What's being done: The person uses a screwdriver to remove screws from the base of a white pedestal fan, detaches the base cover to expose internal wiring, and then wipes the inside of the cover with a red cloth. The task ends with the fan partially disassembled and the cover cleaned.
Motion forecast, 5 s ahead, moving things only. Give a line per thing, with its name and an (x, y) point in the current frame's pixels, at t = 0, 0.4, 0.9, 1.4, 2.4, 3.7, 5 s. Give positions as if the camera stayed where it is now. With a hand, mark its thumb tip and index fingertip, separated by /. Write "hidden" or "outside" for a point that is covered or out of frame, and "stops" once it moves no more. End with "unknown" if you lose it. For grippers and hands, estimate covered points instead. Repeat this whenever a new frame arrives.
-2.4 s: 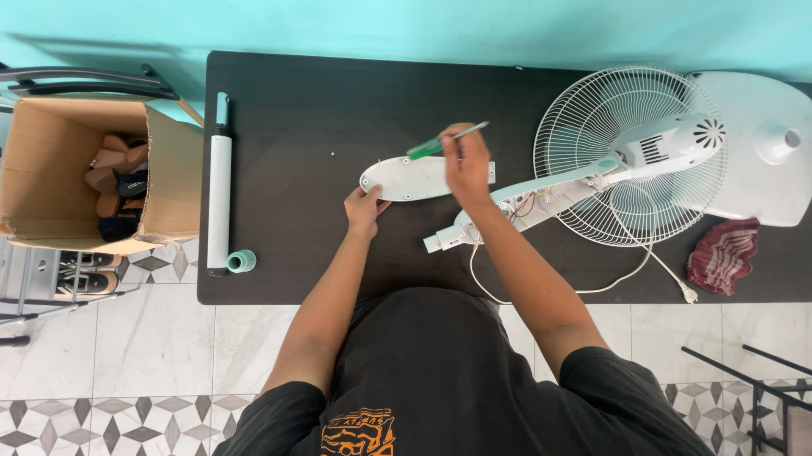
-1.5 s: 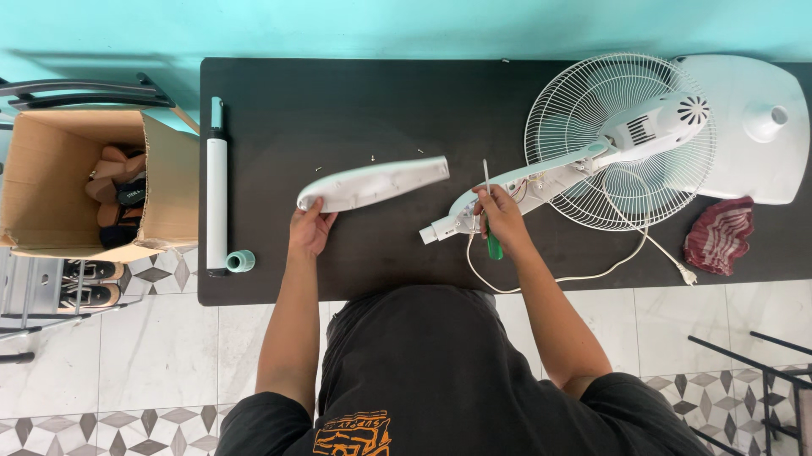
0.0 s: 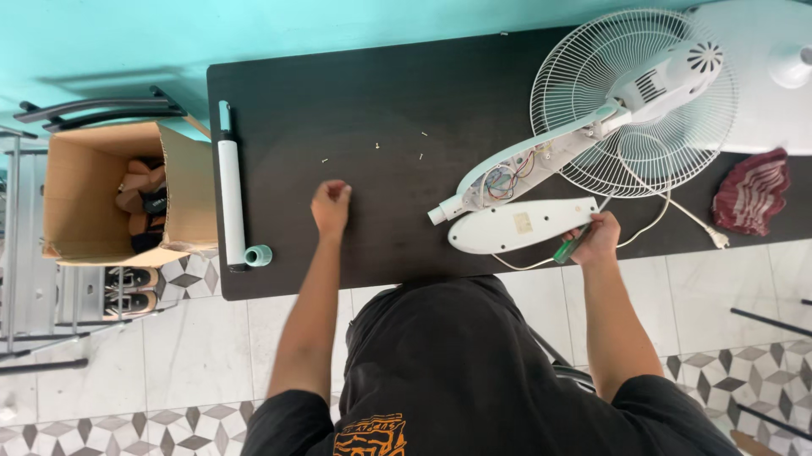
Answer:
white plastic fan cover: (523, 225) (537, 231) (541, 214) (539, 212) (545, 203) (537, 208) (537, 208)
green-handled screwdriver: (579, 236) (588, 243) (588, 241) (587, 239) (562, 216) stops
left hand: (348, 186)/(342, 182) (315, 165)/(319, 154) (356, 146)/(355, 142) (377, 147)/(378, 145) (415, 155)/(415, 147) (411, 153)/(412, 151) (424, 155)/(411, 148)
right hand: (596, 211)/(584, 212) (601, 220)/(592, 222) (601, 219)/(591, 219) (584, 213)/(587, 212) (550, 195)/(548, 195) stops

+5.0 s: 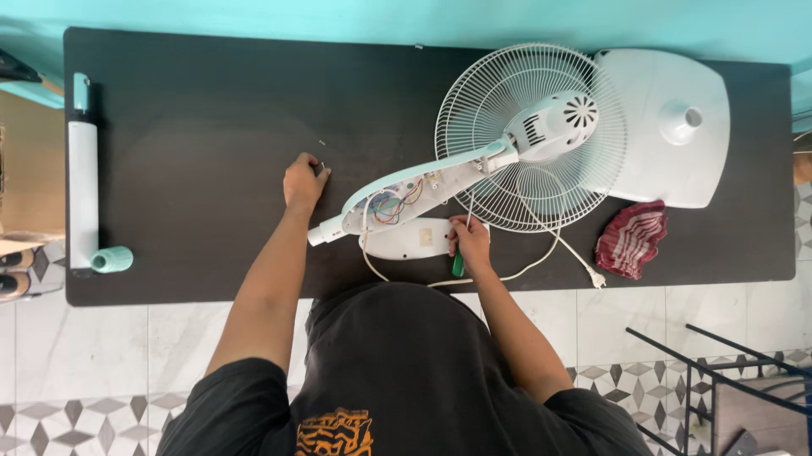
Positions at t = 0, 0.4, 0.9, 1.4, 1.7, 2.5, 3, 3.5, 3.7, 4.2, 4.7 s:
green-handled screwdriver: (463, 242) (461, 244) (462, 244) (460, 245) (463, 249) (458, 261) stops
left hand: (328, 170)/(315, 162) (317, 160)/(315, 161) (316, 153)/(313, 140) (312, 140)/(310, 142) (322, 122)/(326, 118) (362, 65)/(382, 64) (354, 57)/(381, 64) (350, 55)/(378, 67) (350, 55)/(378, 65) (354, 48)/(375, 55) (353, 70)/(365, 67)
right hand: (455, 220)/(451, 219) (452, 222)/(448, 221) (452, 222)/(448, 222) (453, 223)/(449, 223) (455, 225)/(451, 225) (450, 237)/(445, 236) stops

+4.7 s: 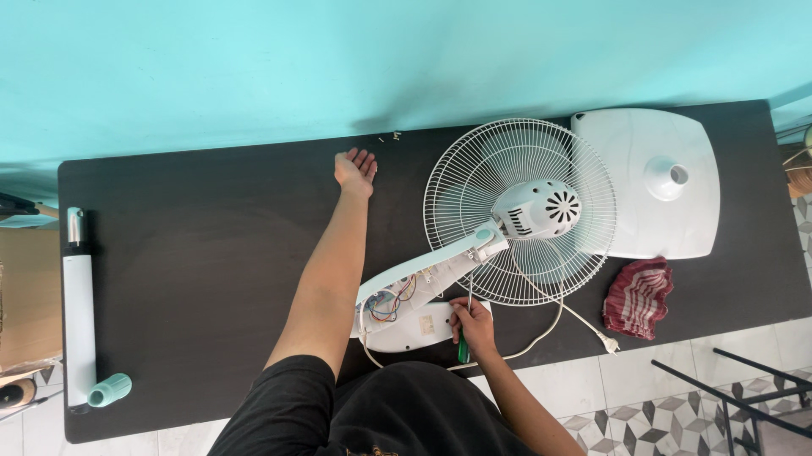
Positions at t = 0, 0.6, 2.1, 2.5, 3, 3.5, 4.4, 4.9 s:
green-handled screwdriver: (465, 330) (465, 328) (472, 305) (450, 315) (438, 342) (469, 355) (469, 296) (428, 271)
left hand: (345, 151)/(357, 146) (336, 180)/(351, 179) (307, 301)/(300, 284) (296, 327)/(293, 311) (297, 325)/(311, 315) (310, 332)/(314, 321) (347, 348)/(337, 361) (354, 350)/(340, 357)

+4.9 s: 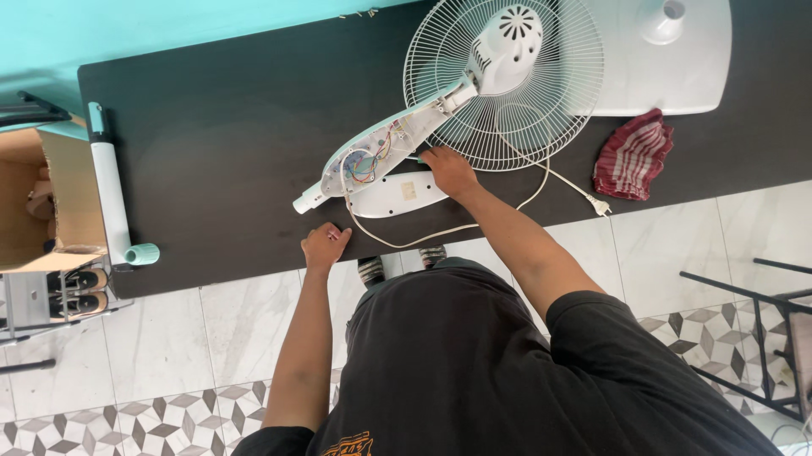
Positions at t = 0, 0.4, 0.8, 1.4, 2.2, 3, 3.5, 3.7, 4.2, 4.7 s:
white plastic fan cover: (405, 193) (405, 193) (405, 193) (405, 193) (405, 193) (405, 193) (405, 193) (405, 193) (405, 193) (396, 208)
red checked cloth: (633, 156) (633, 156) (633, 156) (646, 145) (467, 212) (443, 211) (458, 199) (463, 218) (477, 234) (486, 232)
left hand: (351, 231)/(338, 239) (352, 231)/(341, 239) (352, 235)/(341, 241) (346, 233)/(338, 239) (447, 203)/(445, 183) (439, 230)/(424, 191) (442, 227)/(437, 196) (454, 231)/(458, 206) (386, 221)/(379, 177) (391, 235)/(386, 188)
right hand: (434, 165)/(426, 159) (436, 166)/(428, 158) (549, 176)/(553, 172) (622, 178)/(628, 155) (512, 220)/(478, 192) (473, 206)/(458, 193) (467, 208)/(456, 200) (473, 208)/(460, 200) (489, 242)/(480, 212) (505, 235)/(492, 214)

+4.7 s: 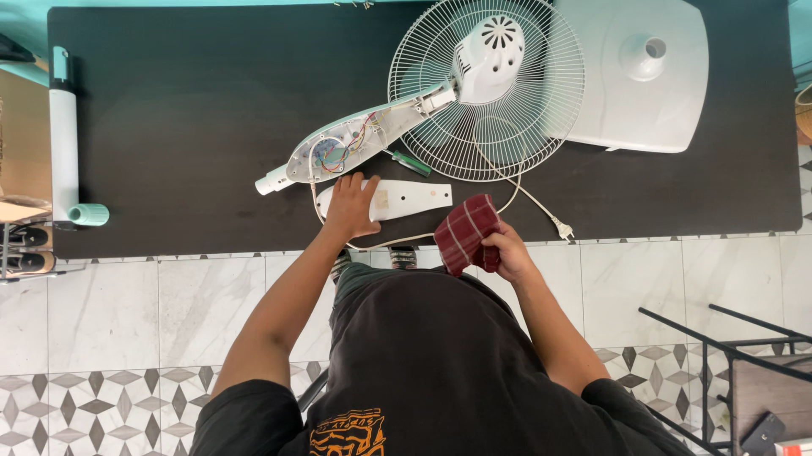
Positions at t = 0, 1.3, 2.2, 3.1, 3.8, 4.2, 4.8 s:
white plastic fan cover: (384, 199) (324, 156) (301, 178) (303, 166) (298, 158) (298, 161) (289, 158)
red checked cloth: (468, 234) (298, 192) (213, 166) (216, 212) (202, 233) (201, 233) (207, 251)
left hand: (375, 226)/(376, 178) (289, 176)/(333, 172) (255, 190)/(308, 190) (258, 189)/(303, 186) (256, 185)/(304, 187) (255, 185)/(300, 186) (243, 181)/(299, 182)
right hand: (487, 240)/(476, 219) (325, 221)/(302, 191) (283, 197)/(251, 159) (286, 233)/(250, 205) (272, 254)/(231, 223) (268, 252)/(231, 228) (275, 266)/(231, 247)

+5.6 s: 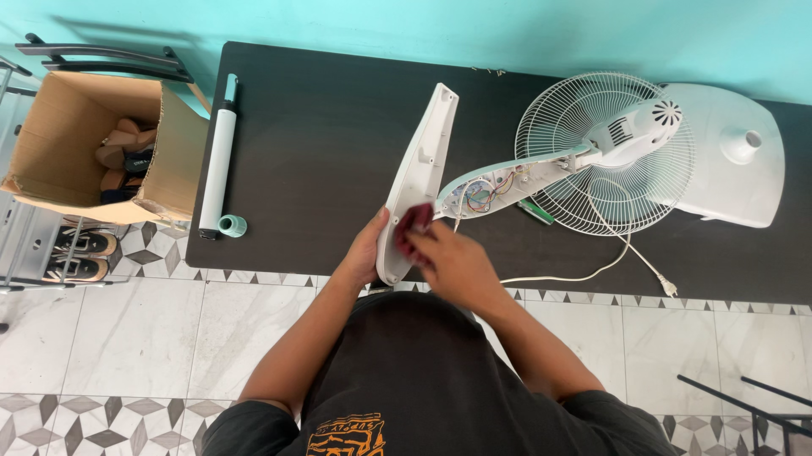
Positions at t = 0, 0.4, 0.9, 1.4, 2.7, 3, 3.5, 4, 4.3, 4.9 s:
white plastic fan cover: (417, 185) (413, 181) (407, 182) (397, 181) (404, 188) (405, 193) (411, 196) (426, 198) (429, 204) (436, 212)
red checked cloth: (414, 233) (406, 249) (415, 240) (411, 239) (391, 258) (414, 231) (419, 234) (406, 244) (421, 225) (455, 195)
left hand: (382, 207)/(414, 204) (379, 209)/(406, 196) (370, 216)/(406, 215) (361, 217)/(398, 212) (363, 216)/(409, 221) (366, 219)/(399, 217) (371, 224)/(406, 220) (378, 224)/(398, 203) (384, 228)/(403, 208) (394, 237)/(415, 209)
right hand: (420, 265)/(406, 236) (417, 279)/(399, 250) (423, 273)/(412, 244) (420, 274)/(410, 248) (401, 290)/(386, 266) (419, 268)/(407, 238) (418, 268)/(409, 238) (408, 278)/(395, 246) (420, 257)/(413, 229) (451, 231)/(444, 196)

